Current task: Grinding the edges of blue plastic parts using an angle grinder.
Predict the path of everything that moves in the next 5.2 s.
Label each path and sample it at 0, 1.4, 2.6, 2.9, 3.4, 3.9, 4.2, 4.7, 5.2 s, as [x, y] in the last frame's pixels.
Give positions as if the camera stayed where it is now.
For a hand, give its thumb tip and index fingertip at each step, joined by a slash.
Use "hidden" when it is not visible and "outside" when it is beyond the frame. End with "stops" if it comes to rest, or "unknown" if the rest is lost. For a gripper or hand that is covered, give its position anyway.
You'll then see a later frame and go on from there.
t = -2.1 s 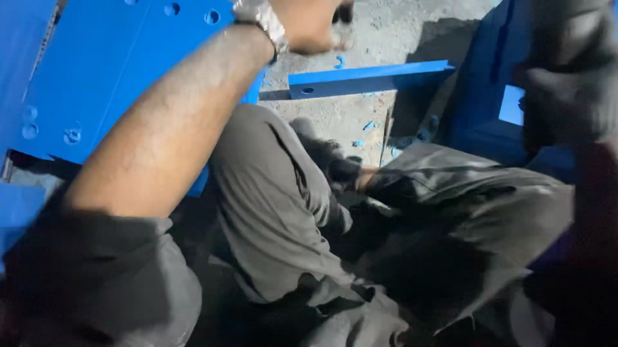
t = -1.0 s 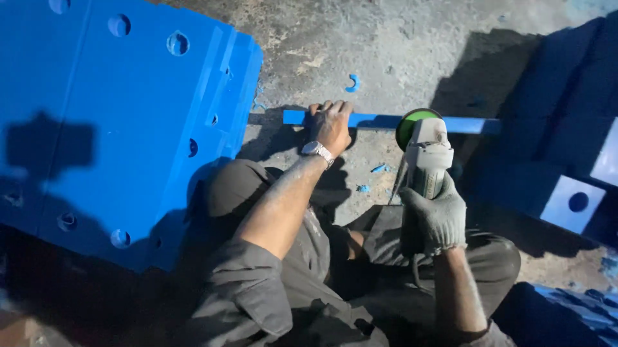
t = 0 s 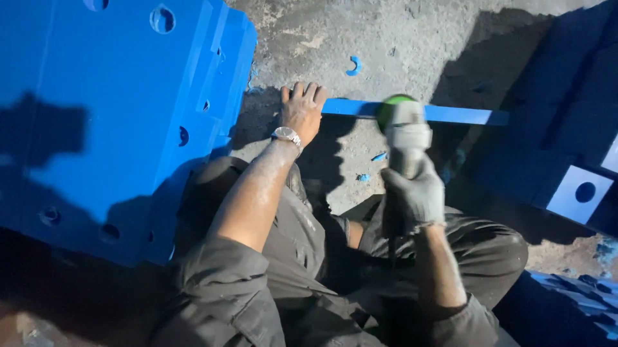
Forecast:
blue plastic plate with holes: [396, 111] [353, 105] [348, 103] [346, 104] [347, 104] [346, 105] [362, 107] [393, 106] [405, 108]
angle grinder with green disc: [406, 154] [432, 166] [426, 158] [455, 167] [459, 156] [457, 166] [466, 173] [418, 164] [374, 146]
left hand: [316, 105]/[322, 93] [281, 91]/[284, 81] [323, 109]/[330, 93] [319, 107]/[329, 94] [320, 105]/[329, 94] [320, 107]/[328, 94] [346, 113]/[352, 92] [299, 105]/[302, 87] [302, 103]/[308, 85]
right hand: [384, 171]/[406, 157] [408, 178]/[432, 166] [404, 172]/[423, 158] [430, 176]/[449, 166] [434, 165]/[456, 159] [434, 174]/[452, 169] [445, 181]/[458, 177] [395, 175]/[417, 159] [350, 161]/[374, 141]

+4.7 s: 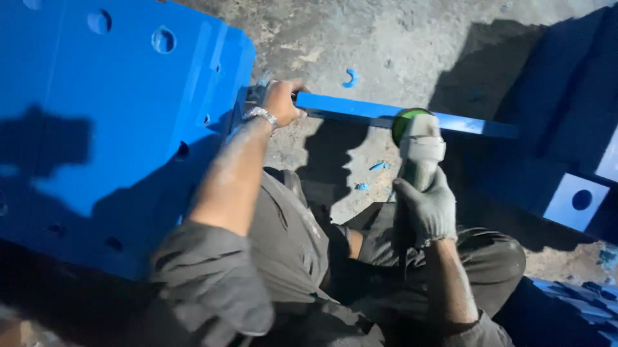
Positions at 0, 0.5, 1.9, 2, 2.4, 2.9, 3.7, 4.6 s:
blue plastic plate with holes: [394, 114] [407, 116] [410, 114] [412, 114] [405, 109] [409, 107] [395, 63] [480, 111]
angle grinder with green disc: [419, 169] [376, 150] [348, 148] [331, 144] [429, 160] [404, 152] [487, 202] [514, 256]
left hand: [303, 112]/[306, 95] [305, 110]/[312, 93] [309, 113]/[317, 95] [311, 108]/[316, 93] [306, 113]/[313, 92] [306, 112]/[310, 92] [412, 79]/[394, 52] [446, 142]/[478, 118]
right hand: [397, 179]/[419, 164] [352, 165]/[376, 146] [331, 169]/[355, 145] [318, 167]/[342, 139] [403, 169]/[424, 159] [384, 170]/[406, 152] [460, 223]/[475, 205] [465, 278]/[500, 261]

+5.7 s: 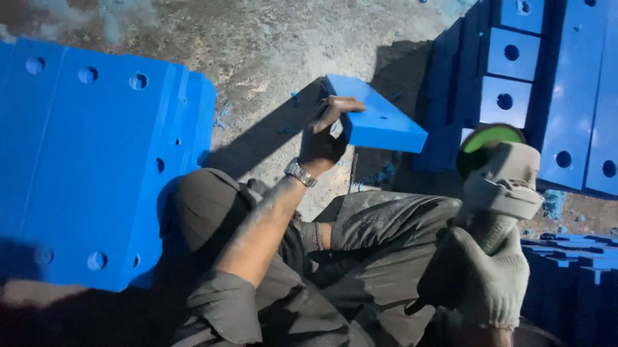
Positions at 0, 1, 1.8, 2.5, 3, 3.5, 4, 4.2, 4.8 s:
blue plastic plate with holes: [370, 109] [308, 130] [306, 103] [328, 101] [360, 99] [367, 98] [357, 96] [356, 97] [352, 98]
angle grinder with green disc: [492, 207] [428, 193] [425, 195] [452, 204] [467, 204] [472, 221] [433, 210] [427, 207] [420, 204]
left hand: [353, 126]/[360, 108] [339, 133]/[345, 124] [262, 103]/[256, 73] [357, 120]/[328, 69] [359, 115]/[349, 82] [365, 121]/[363, 98] [357, 124]/[357, 103] [357, 129]/[360, 107] [367, 139]/[362, 111]
right hand: [454, 233]/[476, 212] [409, 209]/[420, 197] [407, 213]/[416, 199] [431, 221]/[441, 211] [437, 221]/[453, 207] [434, 250]/[453, 227] [402, 240]/[426, 222] [394, 236]/[421, 216] [383, 235]/[418, 214]

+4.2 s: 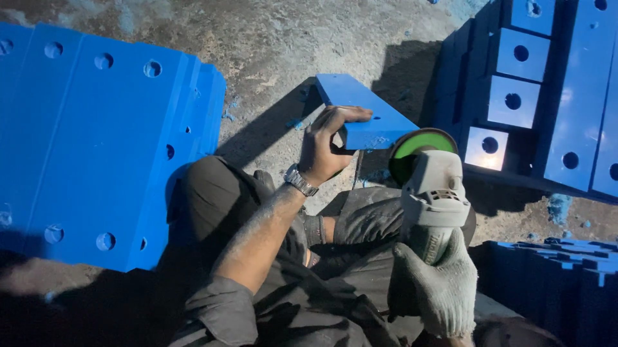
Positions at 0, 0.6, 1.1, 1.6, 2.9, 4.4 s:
blue plastic plate with holes: [362, 106] [358, 107] [356, 107] [354, 107] [367, 109] [344, 51]
angle grinder with green disc: [431, 217] [424, 214] [419, 211] [424, 214] [437, 219] [426, 188]
left hand: [362, 137]/[366, 117] [371, 147]/[368, 120] [370, 142]/[369, 119] [375, 145]/[369, 119] [357, 141]/[366, 118] [326, 84]/[313, 82]
right hand: [397, 245]/[424, 226] [386, 244]/[422, 223] [385, 243]/[418, 217] [388, 244]/[417, 220] [400, 250]/[433, 229] [437, 201]/[416, 194]

